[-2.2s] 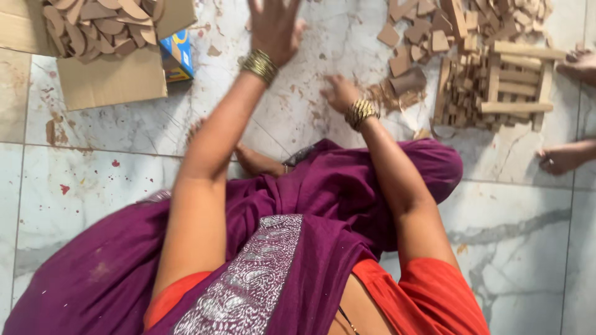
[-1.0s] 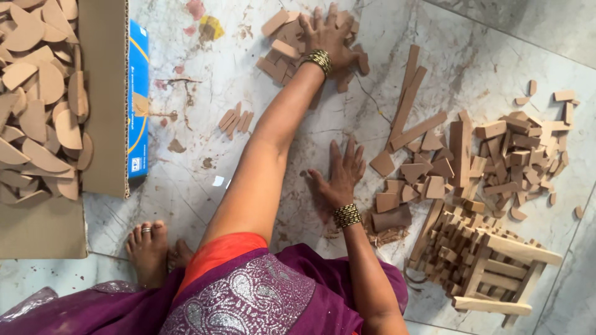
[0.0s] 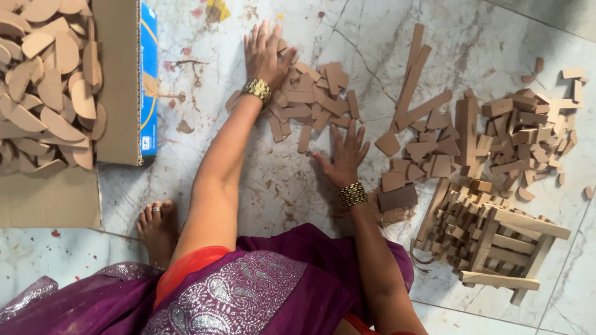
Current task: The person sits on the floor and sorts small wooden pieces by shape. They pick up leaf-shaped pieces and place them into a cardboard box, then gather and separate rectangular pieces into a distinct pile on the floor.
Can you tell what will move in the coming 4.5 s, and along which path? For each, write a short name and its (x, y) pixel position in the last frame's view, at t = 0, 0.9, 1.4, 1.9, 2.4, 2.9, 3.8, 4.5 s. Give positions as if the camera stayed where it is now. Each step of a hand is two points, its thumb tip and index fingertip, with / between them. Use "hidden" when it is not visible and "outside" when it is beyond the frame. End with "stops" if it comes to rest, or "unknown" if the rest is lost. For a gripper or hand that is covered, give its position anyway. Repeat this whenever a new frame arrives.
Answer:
pile of triangular wooden pieces: (419, 154) (419, 154) (419, 154) (419, 154) (419, 154) (419, 154) (410, 164) (398, 199)
left hand: (301, 52)/(282, 23) (313, 97)/(300, 65) (311, 128)/(297, 89) (288, 174)/(284, 139) (280, 125)/(278, 78) (265, 150)/(274, 110) (362, 167)/(372, 131) (380, 187)/(388, 151)
right hand: (314, 155)/(334, 126) (329, 138)/(344, 124) (336, 134)/(356, 113) (422, 157)/(435, 160) (441, 171)/(447, 172) (449, 177)/(455, 179) (430, 130)/(443, 117) (387, 165)/(401, 149)

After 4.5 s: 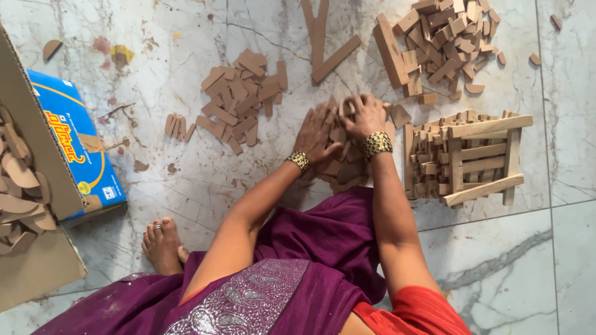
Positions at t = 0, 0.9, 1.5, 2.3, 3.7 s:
bunch of long flat wooden strips: (324, 45) outside (228, 19) stops
pile of thick mixed wooden blocks: (449, 45) (449, 45) (449, 45) (449, 45) (438, 38)
left hand: (342, 144)/(334, 108) (333, 139)/(325, 109) (334, 136)/(319, 101) (332, 133)/(316, 99) (327, 140)/(317, 107)
right hand: (342, 122)/(348, 102) (257, 4)/outside (385, 57)/(395, 29) (393, 138)/(405, 129) outside

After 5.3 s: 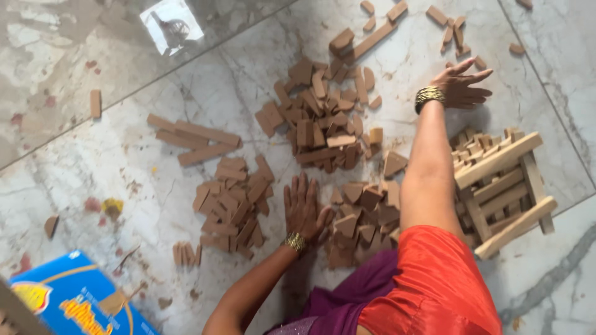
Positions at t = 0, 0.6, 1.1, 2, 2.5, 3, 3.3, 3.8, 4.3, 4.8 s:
pile of thick mixed wooden blocks: (321, 112) (321, 112) (318, 113) (302, 121) (302, 121) (277, 116) (281, 116) (286, 126) (282, 112) (283, 121)
left hand: (329, 205)/(311, 178) (328, 215)/(313, 185) (330, 215)/(313, 185) (330, 220)/(314, 189) (335, 210)/(316, 181) (336, 199)/(315, 171) (337, 197)/(314, 171) (334, 194)/(316, 170) (315, 152)/(317, 124) (269, 180)/(247, 162)
right hand: (477, 48)/(507, 63) (428, 8)/outside (322, 34)/(319, 24) (462, 7)/outside (420, 31)/(449, 25) (296, 85)/(292, 67) (376, 99)/(367, 88) (347, 141)/(343, 117) (355, 125)/(342, 100) (316, 151)/(314, 124)

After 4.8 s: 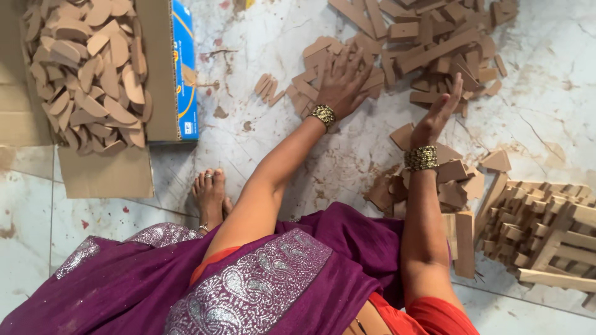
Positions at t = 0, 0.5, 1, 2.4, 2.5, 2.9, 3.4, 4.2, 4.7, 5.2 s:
pile of flat rectangular wooden pieces: (331, 73) (313, 32) (280, 3) (285, 7) (285, 7) (278, 3) (273, 32) stops
half-round wooden piece: outside outside outside outside outside outside outside (205, 96) stops
bunch of small wooden slivers: (268, 89) (268, 89) (268, 89) (268, 89) (268, 89) (268, 89) (268, 89) (268, 89) (254, 76) (254, 74)
flat rectangular wooden tile: hidden (333, 114) (333, 114) (333, 114) (333, 114) (333, 114) (333, 114) (333, 114) (333, 114) (334, 96)
flat rectangular wooden tile: hidden hidden (290, 95) (290, 95) (290, 95) (290, 95) (290, 95) (290, 95) (290, 95) (334, 115)
left hand: (369, 94)/(372, 60) (342, 56)/(343, 20) (296, 31)/outside outside outside outside (227, 1)/outside (261, 100)/(231, 79) (268, 77)/(254, 50) (340, 124)/(322, 91)
right hand: (448, 96)/(460, 74) (396, 108)/(418, 86) (383, 119)/(409, 95) (380, 126)/(404, 99) (381, 127)/(405, 98) (384, 124)/(410, 93) (383, 121)/(409, 91) (396, 106)/(416, 79) (405, 99)/(417, 78) (397, 98)/(405, 79)

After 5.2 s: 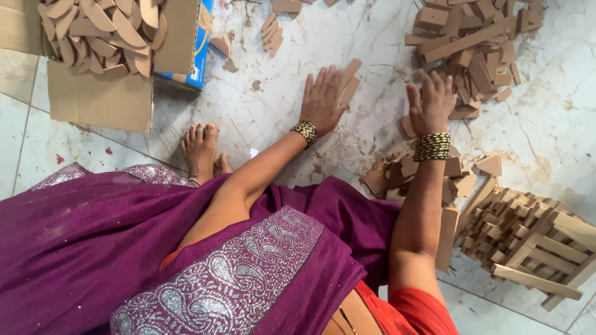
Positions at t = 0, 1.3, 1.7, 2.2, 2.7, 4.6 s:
flat rectangular wooden tile: (350, 73) (366, 47) (369, 41) hidden hidden hidden
flat rectangular wooden tile: (346, 91) (332, 60) (354, 43) (341, 81) (329, 116) hidden
left hand: (347, 105)/(337, 66) (331, 60)/(336, 49) (364, 42)/(362, 33) (369, 54)/(373, 47) (336, 108)/(335, 84) outside
right hand: (410, 87)/(421, 71) (419, 79)/(423, 70) (369, 117)/(378, 107) (354, 133)/(355, 122) (353, 134)/(356, 127) (419, 82)/(413, 80)

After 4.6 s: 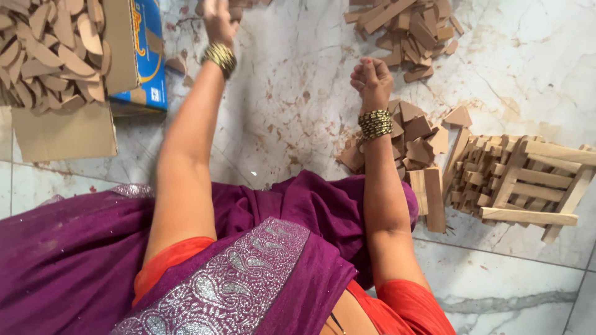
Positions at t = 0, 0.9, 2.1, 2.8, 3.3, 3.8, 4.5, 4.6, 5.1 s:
left hand: outside (360, 37)/(372, 5) (356, 32)/(350, 30) outside outside outside outside outside (280, 4)/outside
right hand: (368, 54)/(363, 55) (378, 59)/(373, 58) (453, 60)/(450, 57) (422, 65)/(416, 65) (399, 71)/(395, 71) (391, 70)/(387, 69) (393, 71)/(388, 71) (392, 70)/(387, 70) (392, 66)/(387, 66)

